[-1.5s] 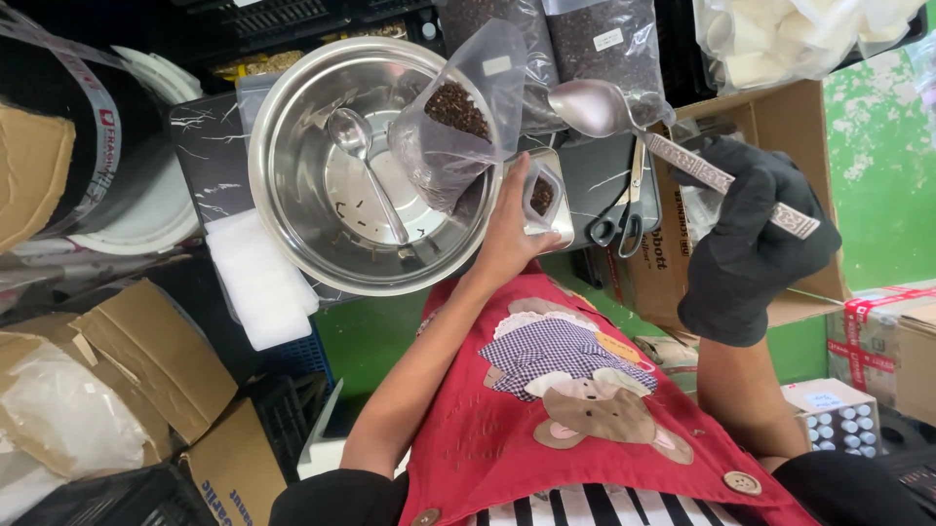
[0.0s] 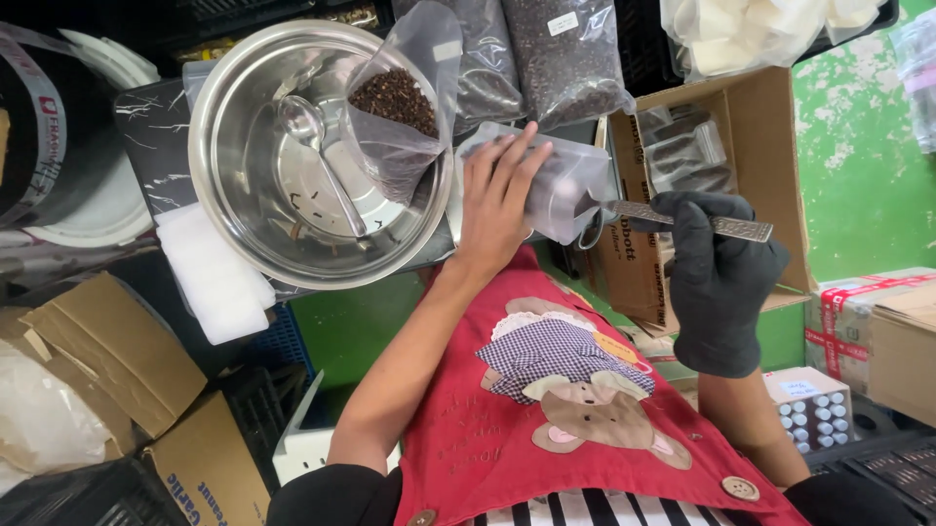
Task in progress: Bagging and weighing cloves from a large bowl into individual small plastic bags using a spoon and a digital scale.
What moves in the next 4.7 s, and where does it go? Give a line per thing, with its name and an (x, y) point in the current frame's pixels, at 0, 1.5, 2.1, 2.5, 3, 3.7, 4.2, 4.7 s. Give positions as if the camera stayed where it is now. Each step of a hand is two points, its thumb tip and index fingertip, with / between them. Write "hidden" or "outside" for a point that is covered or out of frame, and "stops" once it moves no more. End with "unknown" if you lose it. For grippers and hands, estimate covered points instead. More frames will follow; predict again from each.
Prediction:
metal spoon with patterned handle: (658, 218) (489, 60) (441, 60) (437, 86) (492, 66) (569, 181) (608, 152) (527, 127)
small frosted zip pouch: (538, 184) (484, 187) (484, 187) (484, 187) (484, 187) (498, 182) (490, 188) (490, 188)
left hand: (519, 180)/(543, 146) (461, 245)/(442, 214) (483, 234)/(458, 230) (472, 242)/(449, 205) (490, 249)/(493, 140) (519, 234)/(513, 144) (507, 251)/(473, 144) (479, 247)/(464, 238)
right hand: (696, 203)/(683, 208) (523, 65)/(510, 54) (453, 49)/(439, 53) (453, 57)/(457, 89) (548, 34)/(536, 58) (593, 168)/(582, 173) (659, 133)/(629, 134) (533, 144)/(534, 141)

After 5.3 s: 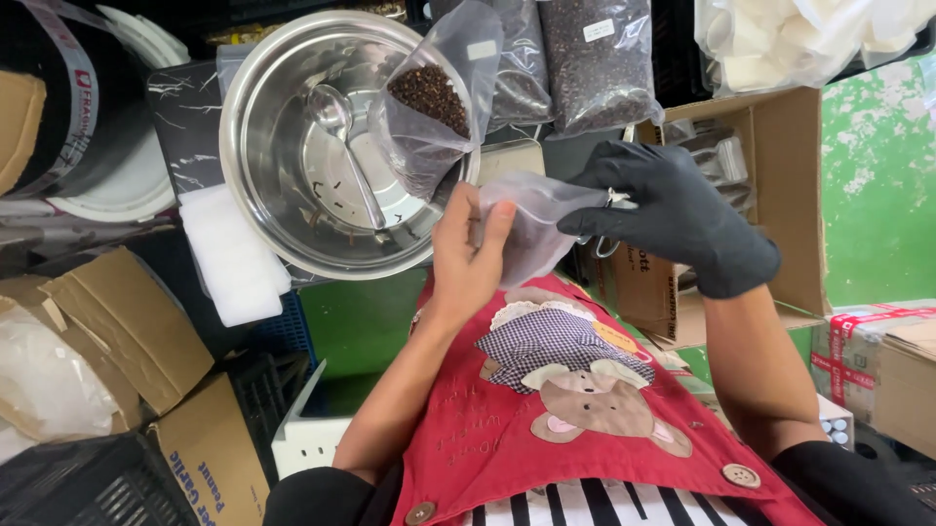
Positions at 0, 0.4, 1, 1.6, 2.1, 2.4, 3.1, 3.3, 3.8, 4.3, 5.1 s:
metal spoon with patterned handle: (614, 200) (690, 212) (722, 199) (846, 174) (916, 224) outside (650, 169) (590, 117) (476, 108) (482, 94) (482, 94)
small frosted zip pouch: (529, 226) (555, 229) (592, 234) (662, 245) (728, 230) (853, 167) hidden hidden hidden hidden hidden
small frosted zip pouch: hidden hidden hidden hidden hidden hidden (243, 252) (225, 266) (141, 257) (328, 178) (373, 247)
large open plastic bag of cloves: (434, 105) (434, 105) (434, 105) (434, 105) (434, 105) (434, 105) (434, 105) (434, 105) (404, 110) (302, 112) (302, 112)
left hand: (512, 209)/(498, 217) (589, 221)/(572, 208) (603, 188)/(588, 207) (620, 166)/(560, 235) (734, 276)/(714, 231) (462, 200)/(469, 159) (248, 267)/(213, 283) (213, 272)/(207, 289) (131, 271)/(143, 287) (309, 198)/(296, 192) (415, 278)/(397, 290)
right hand: (567, 228)/(575, 202) (605, 205)/(632, 203) (623, 198)/(650, 183) (727, 163)/(814, 192) (817, 178)/(847, 209) outside (758, 148)/(701, 105) (650, 80)/(601, 77) (511, 93)/(512, 80) (386, 225)/(398, 156) (423, 266)/(444, 272)

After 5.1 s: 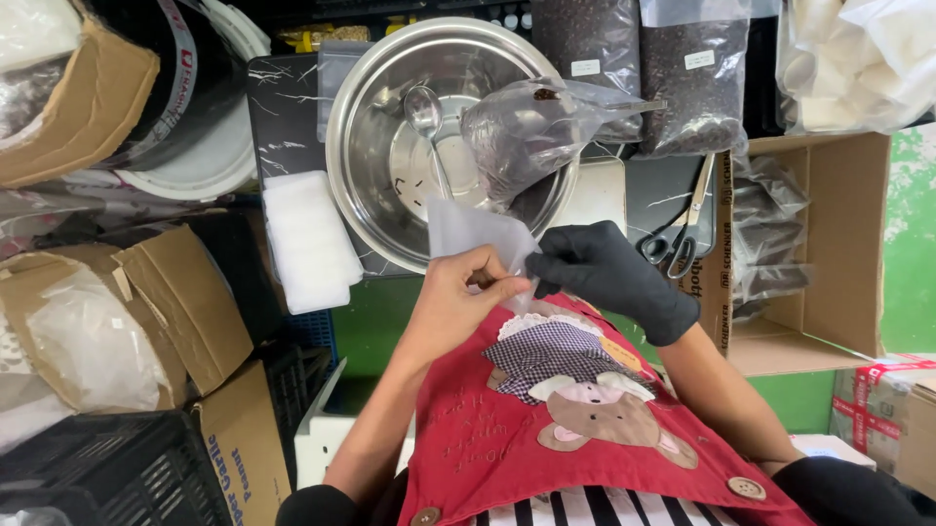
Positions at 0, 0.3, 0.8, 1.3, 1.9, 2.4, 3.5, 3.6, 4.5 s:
small frosted zip pouch: (480, 245) (487, 189) (519, 101) (456, 131) (493, 161) (481, 163) (470, 187) (471, 188) (464, 196)
left hand: (525, 280)/(505, 290) (508, 245)/(506, 270) (502, 192)/(491, 201) (506, 211)/(513, 221) (423, 163)/(406, 157) (420, 169)/(407, 150) (419, 188)/(395, 170) (420, 190)/(399, 177) (414, 183)/(394, 178)
right hand: (529, 269)/(550, 277) (533, 242)/(555, 248) (537, 200)/(550, 231) (505, 200)/(488, 189) (537, 158)/(536, 177) (546, 191)/(536, 204) (528, 200)/(518, 202) (518, 198)/(508, 200) (514, 285)/(529, 224)

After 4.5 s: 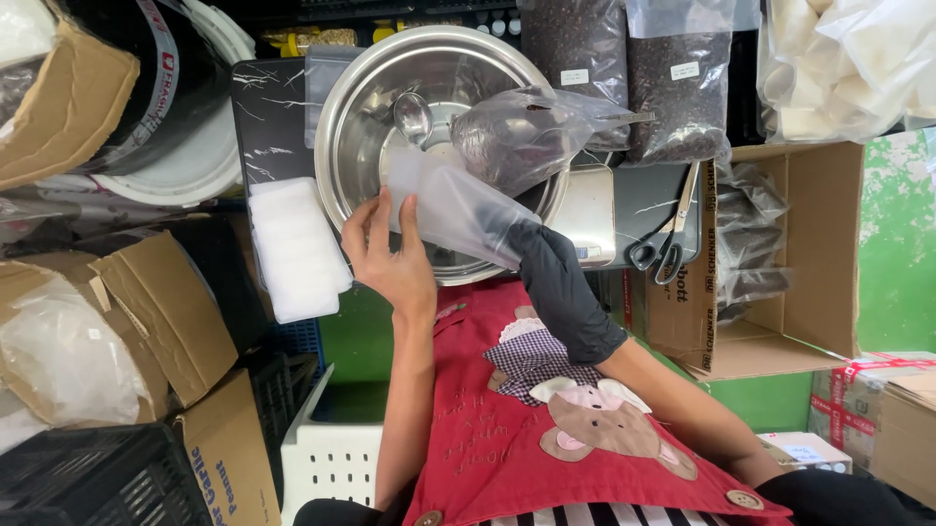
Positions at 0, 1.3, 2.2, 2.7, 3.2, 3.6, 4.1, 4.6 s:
small frosted zip pouch: (458, 207) (456, 223) (377, 329) (324, 321) (307, 328) (309, 319) (319, 319) (308, 326)
left hand: (408, 195)/(388, 191) (399, 216)/(394, 221) (385, 325)/(394, 238) (291, 309)/(306, 236) (270, 315)/(287, 247) (275, 306)/(290, 238) (288, 305)/(301, 236) (273, 316)/(286, 249)
right hand: (507, 295)/(522, 234) (508, 247)/(510, 236) (445, 238)/(447, 232) (448, 222)/(455, 224) (411, 199)/(412, 194) (421, 210)/(426, 206) (457, 229)/(461, 223) (405, 196)/(399, 190)

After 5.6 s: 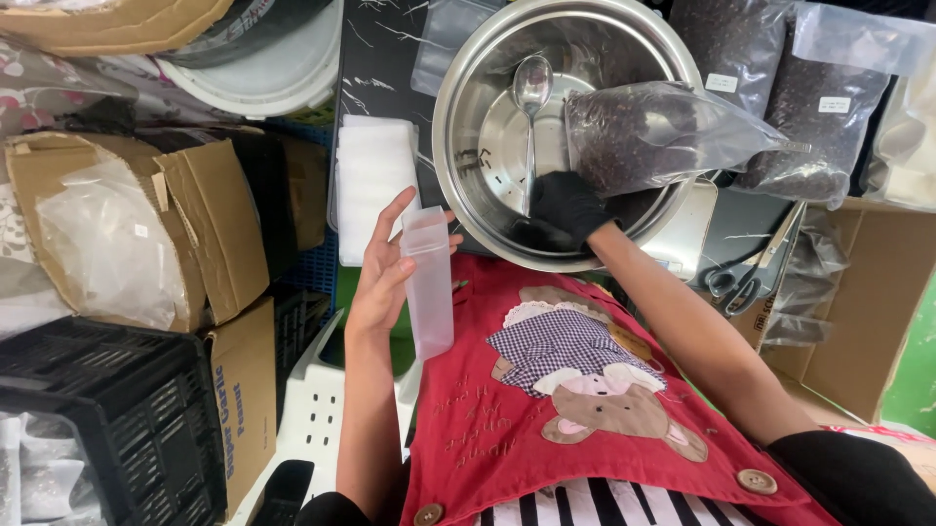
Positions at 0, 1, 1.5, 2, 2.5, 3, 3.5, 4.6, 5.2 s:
metal spoon with patterned handle: (739, 143) (739, 143) (739, 143) (739, 143) (739, 143) (739, 143) (738, 160) (754, 185) (714, 170)
small frosted zip pouch: (429, 282) (415, 298) (415, 294) (458, 248) (586, 210) (556, 163) (570, 170) (602, 174) (609, 173)
large open plastic bag of cloves: (658, 137) (658, 137) (658, 137) (658, 137) (658, 137) (658, 137) (670, 156) (708, 145) (703, 153)
left hand: (408, 264)/(411, 192) (394, 281)/(399, 209) (398, 278)/(399, 204) (478, 265)/(425, 175) (614, 252)/(586, 137) (572, 189)/(537, 109) (580, 202)/(563, 132) (618, 203)/(597, 130) (626, 207)/(607, 128)
right hand: (522, 206)/(527, 196) (505, 175)/(482, 148) (501, 200)/(497, 193) (511, 155)/(512, 139) (615, 194)/(589, 185) (799, 125)/(841, 88) (759, 151)/(772, 142) (748, 173)/(743, 173) (752, 162)/(730, 167)

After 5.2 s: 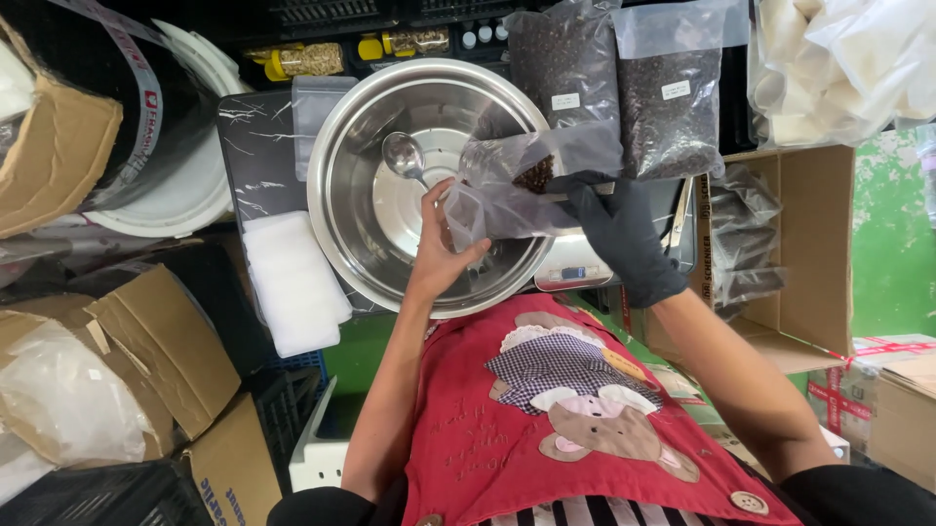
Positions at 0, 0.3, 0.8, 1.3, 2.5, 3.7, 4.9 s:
metal spoon with patterned handle: (548, 191) (550, 191) (620, 163) (640, 177) (647, 211) (629, 178) (637, 215)
small frosted zip pouch: (465, 216) (464, 217) (472, 224) (470, 224) (466, 223) (477, 224) (400, 232)
left hand: (490, 242)/(450, 178) (493, 243)/(452, 177) (502, 249)/(462, 178) (504, 250)/(456, 177) (503, 254)/(444, 186) (510, 254)/(459, 188) (435, 251)/(371, 209)
right hand: (571, 179)/(556, 188) (572, 177)/(558, 174) (654, 154)/(627, 151) (690, 172)/(673, 169) (659, 232)/(642, 225) (671, 170)/(652, 169) (660, 258)/(635, 232)

